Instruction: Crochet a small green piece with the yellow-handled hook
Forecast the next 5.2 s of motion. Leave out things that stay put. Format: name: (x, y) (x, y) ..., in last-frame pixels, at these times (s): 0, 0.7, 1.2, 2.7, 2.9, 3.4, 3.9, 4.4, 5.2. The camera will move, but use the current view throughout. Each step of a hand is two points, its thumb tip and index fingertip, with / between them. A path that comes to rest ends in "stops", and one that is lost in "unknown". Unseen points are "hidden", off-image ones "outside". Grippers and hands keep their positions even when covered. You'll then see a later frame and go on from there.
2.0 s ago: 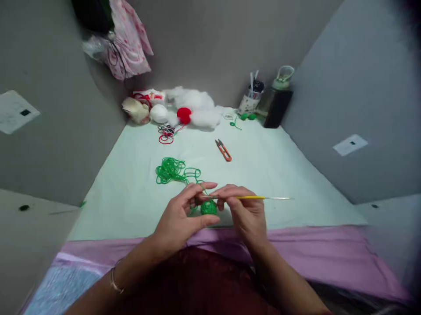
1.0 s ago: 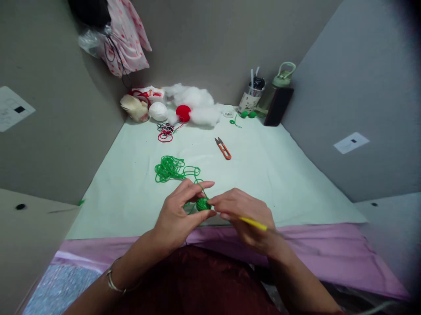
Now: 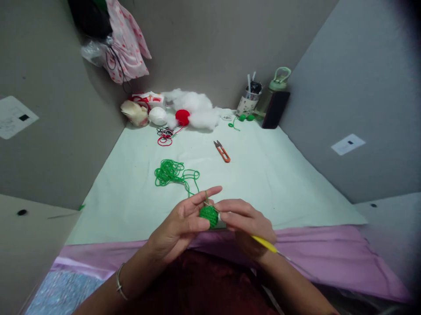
yellow-handled crochet hook: (259, 240) (259, 200) (254, 200) (239, 240) (238, 250) (245, 252) (251, 256) (248, 263) (246, 261)
small green crochet piece: (209, 216) (203, 214) (206, 208) (201, 203) stops
left hand: (213, 225)/(219, 188) (201, 210)/(216, 189) (209, 215)/(214, 186) (209, 207)/(199, 169) (210, 209)/(198, 170) (210, 207)/(202, 173) (211, 209)/(198, 173) (211, 210)/(199, 175) (210, 213)/(201, 182)
right hand: (228, 224)/(221, 216) (238, 203)/(228, 204) (236, 202)/(226, 204) (215, 218)/(204, 213) (216, 220)/(205, 214) (216, 217)/(213, 201) (218, 226)/(213, 217) (217, 226)/(208, 222) (215, 224)/(204, 222)

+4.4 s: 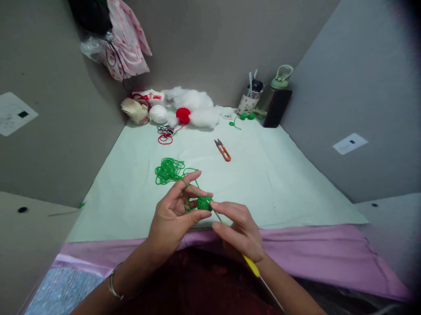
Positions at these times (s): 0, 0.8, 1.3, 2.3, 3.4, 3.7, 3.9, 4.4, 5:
yellow-handled crochet hook: (249, 262) (247, 260) (232, 257) (257, 252) (256, 242) (237, 253) (251, 242) (265, 226) (248, 200)
small green crochet piece: (205, 204) (203, 205) (202, 204) (201, 203) (204, 208) (209, 209) (205, 214) (199, 206) (211, 204)
left hand: (212, 209)/(200, 174) (211, 212)/(202, 181) (210, 209)/(198, 181) (206, 211)/(202, 184) (211, 212)/(202, 179) (211, 211)/(204, 179) (209, 214)/(210, 181) (207, 213)/(201, 173) (214, 207)/(211, 181)
right hand: (218, 225)/(209, 220) (215, 223)/(205, 221) (212, 220)/(202, 222) (224, 226)/(210, 221) (224, 221)/(211, 218) (215, 216)/(209, 218) (221, 221)/(212, 215) (230, 215)/(219, 212) (224, 197)/(216, 196)

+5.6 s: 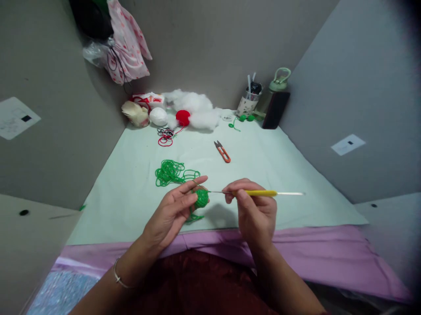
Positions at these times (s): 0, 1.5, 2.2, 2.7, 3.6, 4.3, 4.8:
yellow-handled crochet hook: (259, 192) (251, 203) (253, 190) (253, 191) (233, 150) (175, 118) (188, 128)
small green crochet piece: (201, 199) (194, 207) (205, 206) (209, 208) (196, 166) (179, 124) (190, 126)
orange thread snips: (223, 152) (223, 152) (223, 152) (223, 152) (223, 152) (213, 142) (200, 145)
left hand: (203, 194)/(208, 178) (201, 196)/(213, 182) (207, 192)/(205, 174) (210, 193)/(208, 172) (203, 147)/(197, 151) (175, 110)/(175, 118) (184, 115)/(185, 123)
right hand: (236, 191)/(228, 192) (225, 198)/(217, 196) (234, 189)/(225, 192) (231, 187)/(224, 189) (214, 161)/(211, 147) (215, 137)/(208, 145) (194, 146)/(191, 148)

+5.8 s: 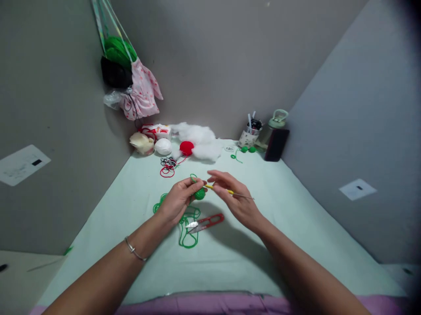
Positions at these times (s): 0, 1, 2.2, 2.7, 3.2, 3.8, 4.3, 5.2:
yellow-handled crochet hook: (220, 190) (233, 203) hidden (237, 209) (243, 201) (241, 209) (240, 217) (251, 211)
small green crochet piece: (199, 193) (202, 211) hidden (222, 237) (213, 218) (214, 222) (211, 223) (204, 219)
left hand: (205, 181)/(202, 184) (211, 203)/(213, 191) (217, 211)/(214, 225) (177, 178)/(177, 194) (207, 207)/(209, 212) (215, 208)/(218, 199) (214, 207)/(211, 191) (211, 208)/(213, 199)
right hand: (214, 188)/(207, 174) (217, 198)/(212, 194) unknown

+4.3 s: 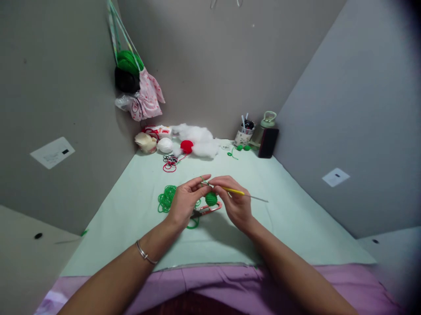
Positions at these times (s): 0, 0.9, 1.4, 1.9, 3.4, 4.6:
yellow-handled crochet hook: (234, 192) (242, 185) (234, 187) (232, 175) (223, 181) (223, 181)
small green crochet piece: (211, 199) (205, 196) (206, 205) (201, 197) (209, 188) (208, 192)
left hand: (214, 186)/(211, 176) (211, 186)/(213, 181) (216, 192)/(213, 193) (211, 188)/(206, 191) (211, 190)/(213, 184) (208, 182)/(208, 198)
right hand: (216, 187)/(208, 185) (223, 183)/(217, 182) (217, 184)/(213, 186) (231, 173)/(227, 169) (230, 168)/(229, 173) (202, 197)/(200, 189)

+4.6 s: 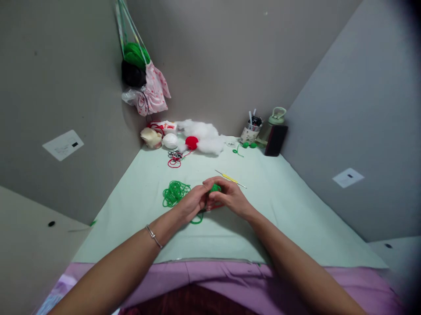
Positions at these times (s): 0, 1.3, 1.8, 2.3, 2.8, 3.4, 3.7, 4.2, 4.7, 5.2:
small green crochet piece: (215, 188) (209, 183) (216, 178) (233, 161) (246, 147) stops
orange thread snips: (212, 206) (212, 206) (212, 206) (212, 206) (207, 208) (235, 198) (236, 198) (236, 198) (236, 198) hidden
loose pile of green yarn: (176, 194) (176, 194) (176, 194) (176, 194) (176, 194) (176, 191) (167, 185) (173, 187) (154, 169) (152, 169)
left hand: (214, 178)/(214, 194) (215, 186)/(209, 181) (205, 174)/(207, 179) (195, 169)/(196, 171) (180, 156)/(183, 162) (194, 187)/(186, 179) (200, 167)/(199, 185) (211, 189)/(206, 195) (164, 163)/(160, 158) (220, 186)/(224, 189)
right hand: (208, 193)/(205, 185) (217, 180)/(216, 184) (224, 172)/(223, 176) unknown

